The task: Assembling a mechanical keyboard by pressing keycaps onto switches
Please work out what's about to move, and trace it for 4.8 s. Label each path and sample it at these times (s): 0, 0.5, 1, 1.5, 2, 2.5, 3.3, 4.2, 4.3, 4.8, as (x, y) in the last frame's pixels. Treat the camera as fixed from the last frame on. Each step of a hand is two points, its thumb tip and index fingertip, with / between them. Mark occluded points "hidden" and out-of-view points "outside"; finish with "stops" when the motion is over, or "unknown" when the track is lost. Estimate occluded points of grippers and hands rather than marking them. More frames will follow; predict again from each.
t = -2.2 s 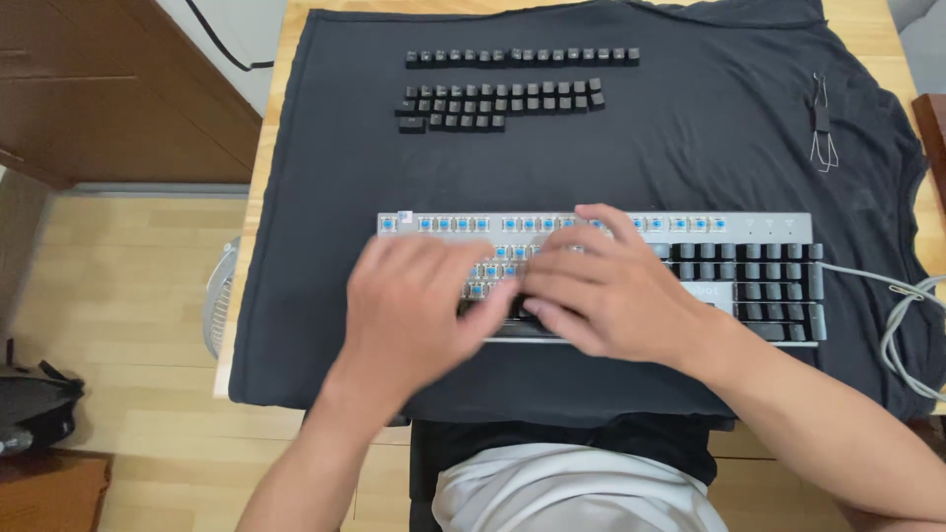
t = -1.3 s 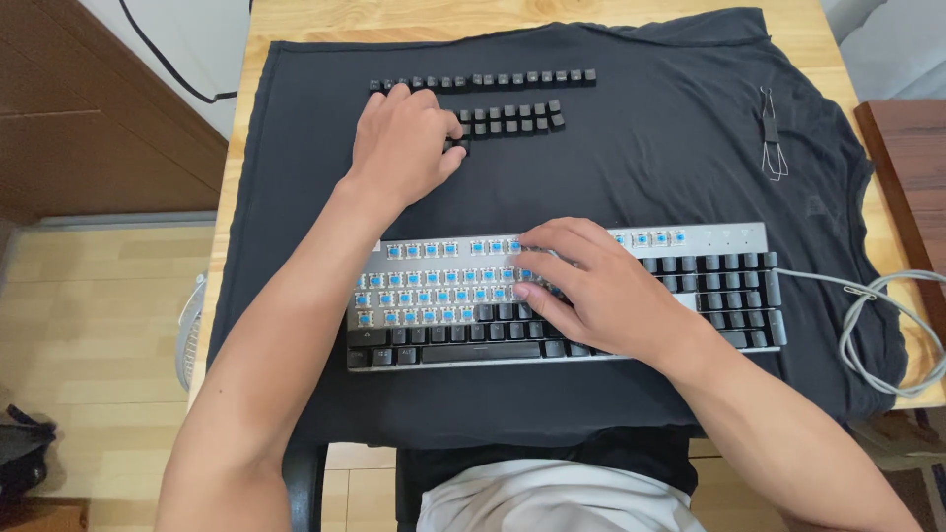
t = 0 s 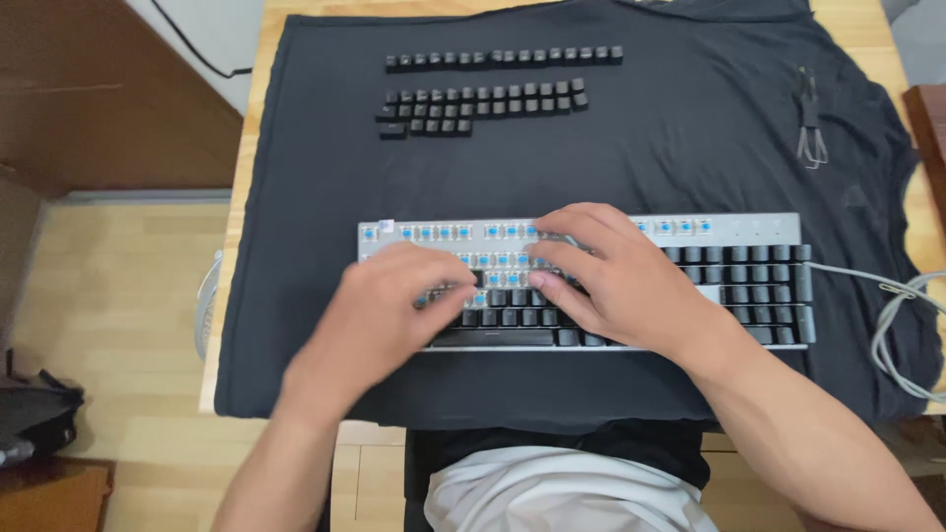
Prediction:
black keycap: (477, 278) (477, 296) stops
black keycap: (464, 127) (464, 127) (464, 127) (464, 127) (464, 129) (461, 148) (453, 228) (456, 297) stops
left hand: (469, 292)/(469, 290) (472, 308)/(473, 301) (465, 319)/(476, 302) (461, 214)/(456, 203) (455, 133)/(463, 123) (451, 145)/(456, 157) (452, 233)/(456, 226) (450, 313)/(457, 299) (452, 325)/(458, 301) (448, 326)/(457, 303)
right hand: (533, 277)/(528, 254) (530, 277)/(525, 250) (534, 277)/(527, 248) (532, 276)/(528, 251) (534, 278)/(529, 251) (535, 279)/(530, 250) (536, 338)/(526, 278) (516, 366)/(505, 302) stops

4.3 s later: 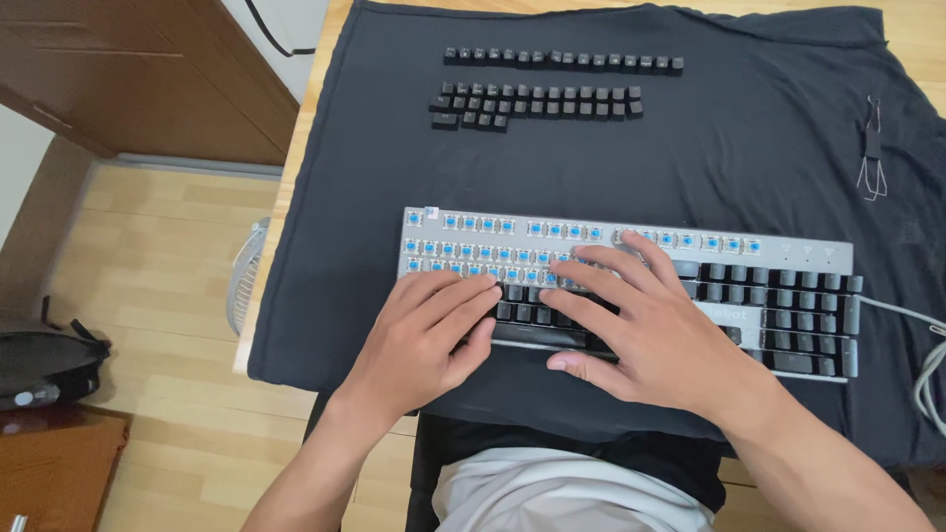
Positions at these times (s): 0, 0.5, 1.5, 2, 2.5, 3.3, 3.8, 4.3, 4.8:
black keycap: (500, 123) (500, 123) (500, 123) (502, 130) (504, 141) (479, 286) stops
left hand: (490, 317)/(500, 293) (485, 317)/(497, 296) (488, 166)/(490, 158) (496, 131)/(501, 135) (498, 141)/(502, 133) (472, 295)/(474, 290) (471, 304)/(480, 292) (473, 301)/(480, 295) (470, 239)/(468, 254)

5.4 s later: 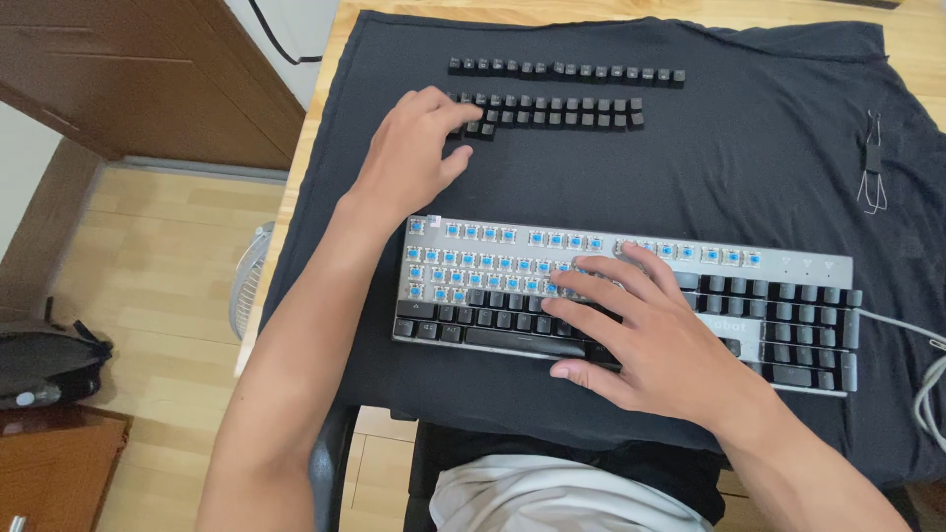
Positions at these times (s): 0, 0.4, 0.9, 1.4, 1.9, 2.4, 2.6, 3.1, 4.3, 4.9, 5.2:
black keycap: (488, 132) (487, 135) (487, 152) (461, 263) (456, 294) (457, 293) (458, 294) hidden (457, 294) stops
black keycap: (471, 129) (471, 129) (471, 129) (471, 129) (471, 129) (471, 129) (471, 129) (471, 129) (479, 147) (486, 149) (487, 150)
left hand: (465, 150)/(476, 112) (480, 144)/(489, 124) (483, 153)/(486, 158) (457, 275)/(459, 275) (451, 307)/(455, 295) (456, 324)/(459, 298) (458, 324)/(458, 298) (469, 283)/(449, 280) (473, 143)/(479, 152) (471, 149)/(495, 138) (485, 158)/(488, 144)

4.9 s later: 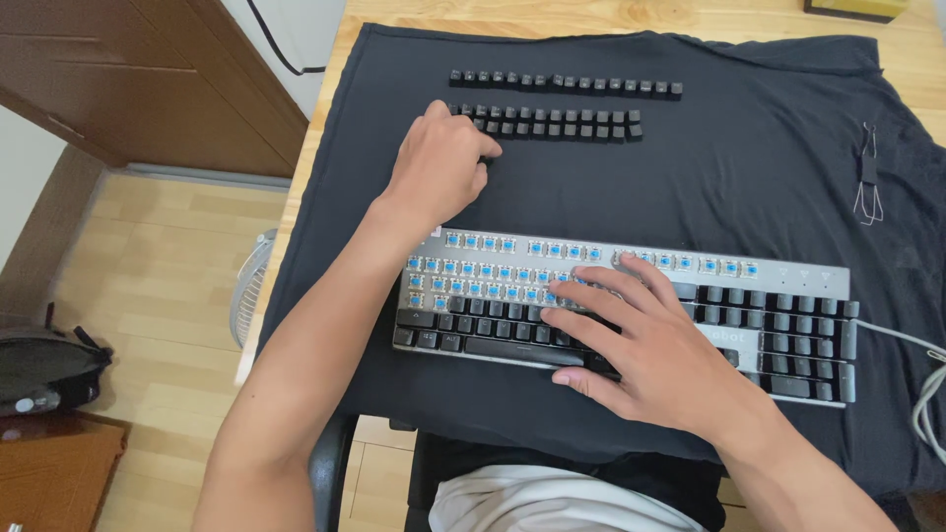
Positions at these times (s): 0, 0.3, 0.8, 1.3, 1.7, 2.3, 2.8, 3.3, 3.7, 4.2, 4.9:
black keycap: (486, 160) (488, 161) (453, 270) (439, 300) stops
wide black keycap: (447, 141) (447, 141) (447, 141) (447, 141) (447, 141) (447, 141) (437, 139) (425, 143) (397, 229) (417, 295) (414, 298)
left hand: (472, 160)/(496, 149) (485, 169)/(488, 155) (439, 271)/(443, 281) (431, 308)/(439, 304) (440, 333)/(438, 308) (434, 311)/(429, 307) (461, 136)/(420, 127) (434, 152)/(428, 123) (395, 238)/(402, 216) (411, 302)/(421, 286) (393, 310)/(412, 294)

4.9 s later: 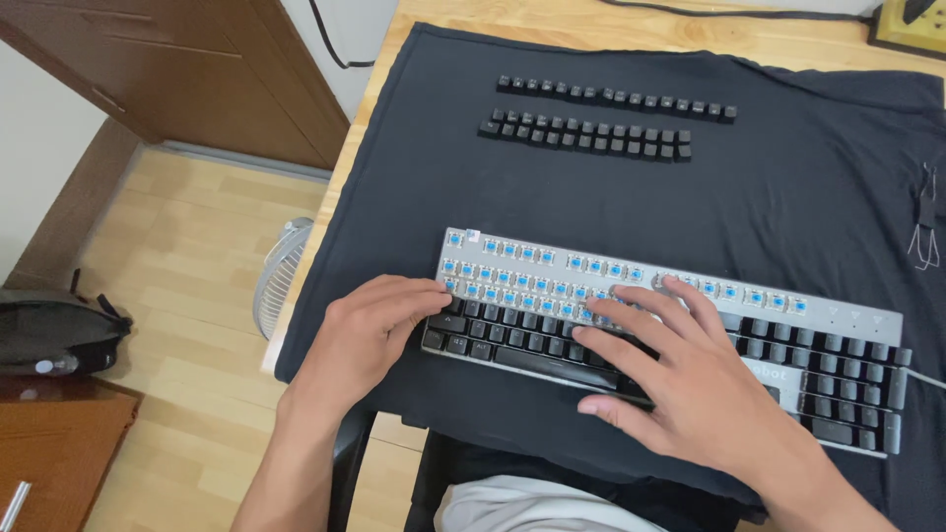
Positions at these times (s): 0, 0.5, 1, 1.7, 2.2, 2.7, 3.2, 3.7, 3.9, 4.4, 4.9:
wide black keycap: (489, 129) (489, 129) (489, 129) (489, 129) (489, 129) (486, 129) (453, 203) (447, 285) stops
left hand: (424, 313)/(445, 299) (418, 311)/(441, 301) (422, 305)/(435, 299) (412, 304)/(436, 304) (475, 143)/(485, 116) (475, 135)/(488, 98) (447, 206)/(457, 195) (434, 291)/(444, 280) (434, 291)/(446, 280) (429, 305)/(440, 282) (443, 309)/(441, 282)
right hand: (580, 405)/(577, 337) (477, 377)/(459, 303) (471, 376)/(461, 303) (472, 396)/(459, 299) (471, 388)/(452, 296) (480, 372)/(458, 291) (480, 333)/(468, 271) (466, 326)/(453, 278) (465, 334)/(451, 289) (458, 340)/(453, 292) (457, 344)/(453, 287)

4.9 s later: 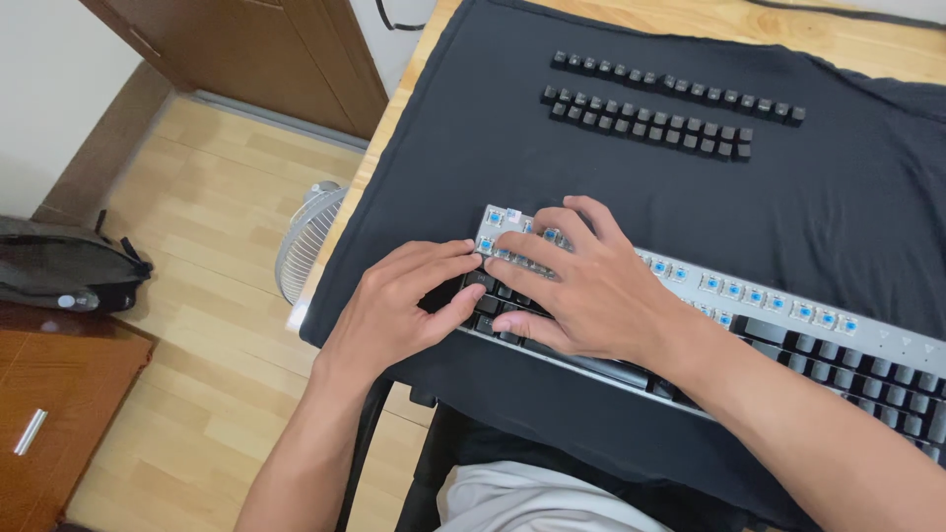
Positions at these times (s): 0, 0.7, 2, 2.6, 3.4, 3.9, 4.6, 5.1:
black keycap: (557, 111) (557, 111) (546, 121) (514, 275) stops
left hand: (478, 287)/(479, 259) (533, 153)/(530, 148) (544, 127)/(541, 122) (509, 282)/(509, 276) (497, 318)/(509, 275) stops
right hand: (490, 323)/(491, 265) (548, 379)/(544, 276) (562, 372)/(556, 283) (558, 373)/(553, 284) (558, 374)/(557, 288) (575, 258)/(582, 213) (572, 127)/(580, 113) (564, 141)/(567, 123)

